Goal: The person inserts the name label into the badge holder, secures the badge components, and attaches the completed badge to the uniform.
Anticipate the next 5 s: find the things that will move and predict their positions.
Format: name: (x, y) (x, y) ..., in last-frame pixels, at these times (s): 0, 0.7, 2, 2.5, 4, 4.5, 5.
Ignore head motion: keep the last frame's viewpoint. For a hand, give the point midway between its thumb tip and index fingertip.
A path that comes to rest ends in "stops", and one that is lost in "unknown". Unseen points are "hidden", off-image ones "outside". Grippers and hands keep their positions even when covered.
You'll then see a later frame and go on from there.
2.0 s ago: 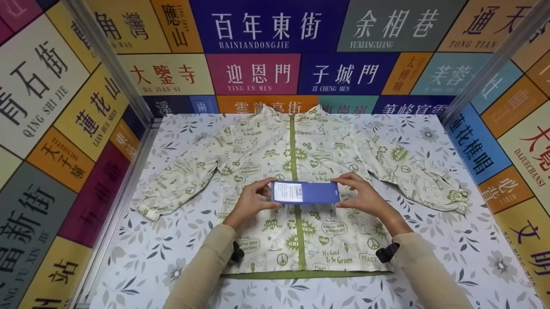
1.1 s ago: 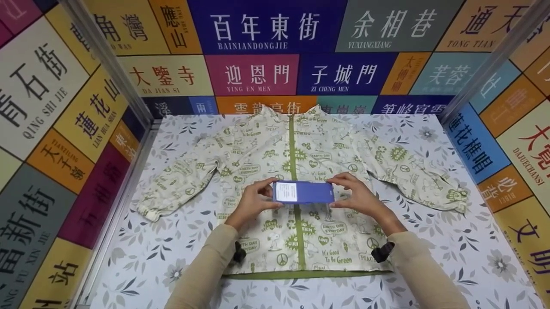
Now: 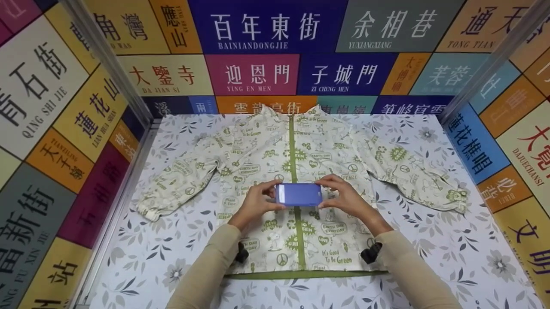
blue badge holder with name label: (299, 195) (299, 195) (300, 181) (301, 183) (296, 180) stops
right hand: (322, 191) (320, 191) (321, 173) (320, 165) (327, 164) (334, 175) (332, 181)

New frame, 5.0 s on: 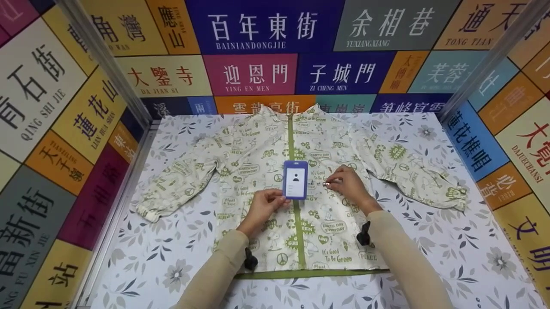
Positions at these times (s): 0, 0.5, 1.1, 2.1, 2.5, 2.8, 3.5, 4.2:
small metal badge clip: (327, 184) (327, 178) (326, 165) (313, 155) (306, 154) (306, 154) (303, 153) (297, 151)
left hand: (292, 192) (292, 193) (292, 193) (295, 195) (296, 195) (296, 195) (295, 190) (301, 159)
right hand: (331, 180) (333, 176) (331, 160) (317, 146) (311, 144) (309, 144) (307, 143) (299, 141)

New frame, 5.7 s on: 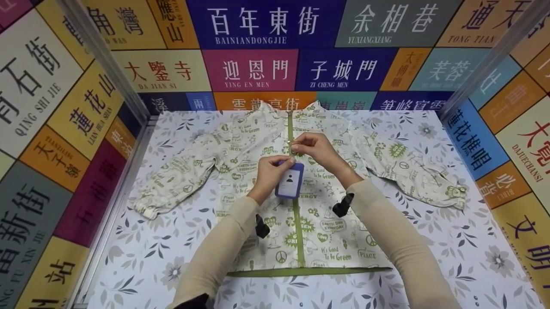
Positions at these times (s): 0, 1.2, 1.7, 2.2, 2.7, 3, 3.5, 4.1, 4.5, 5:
blue badge holder with name label: (290, 180) (278, 183) (271, 183) (261, 183) (256, 185) stops
small metal badge clip: (294, 153) (280, 157) (270, 156) (264, 156) (260, 160) (258, 160) (259, 162) (260, 161) (256, 161) (254, 162)
left hand: (300, 155) (286, 161) (270, 158) (247, 150) (247, 150) (248, 149) (250, 147) (250, 150) stops
right hand: (297, 143) (284, 146) (274, 147) (267, 147) (264, 150) (264, 151) (269, 154) (268, 153) (265, 153) (262, 153)

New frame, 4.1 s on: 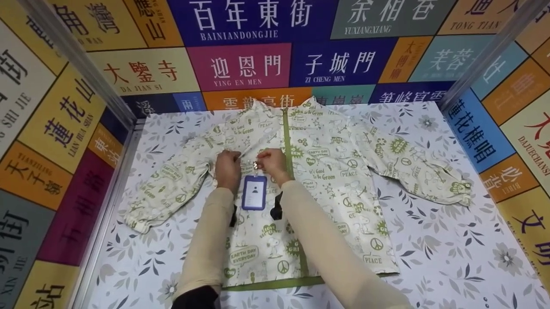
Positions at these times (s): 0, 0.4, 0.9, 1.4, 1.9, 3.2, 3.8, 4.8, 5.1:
small metal badge clip: (256, 165) (252, 165) (250, 166) (249, 165) (248, 165) (245, 162) stops
right hand: (264, 156) (261, 156) (258, 156) (257, 155) (256, 156) (253, 152) stops

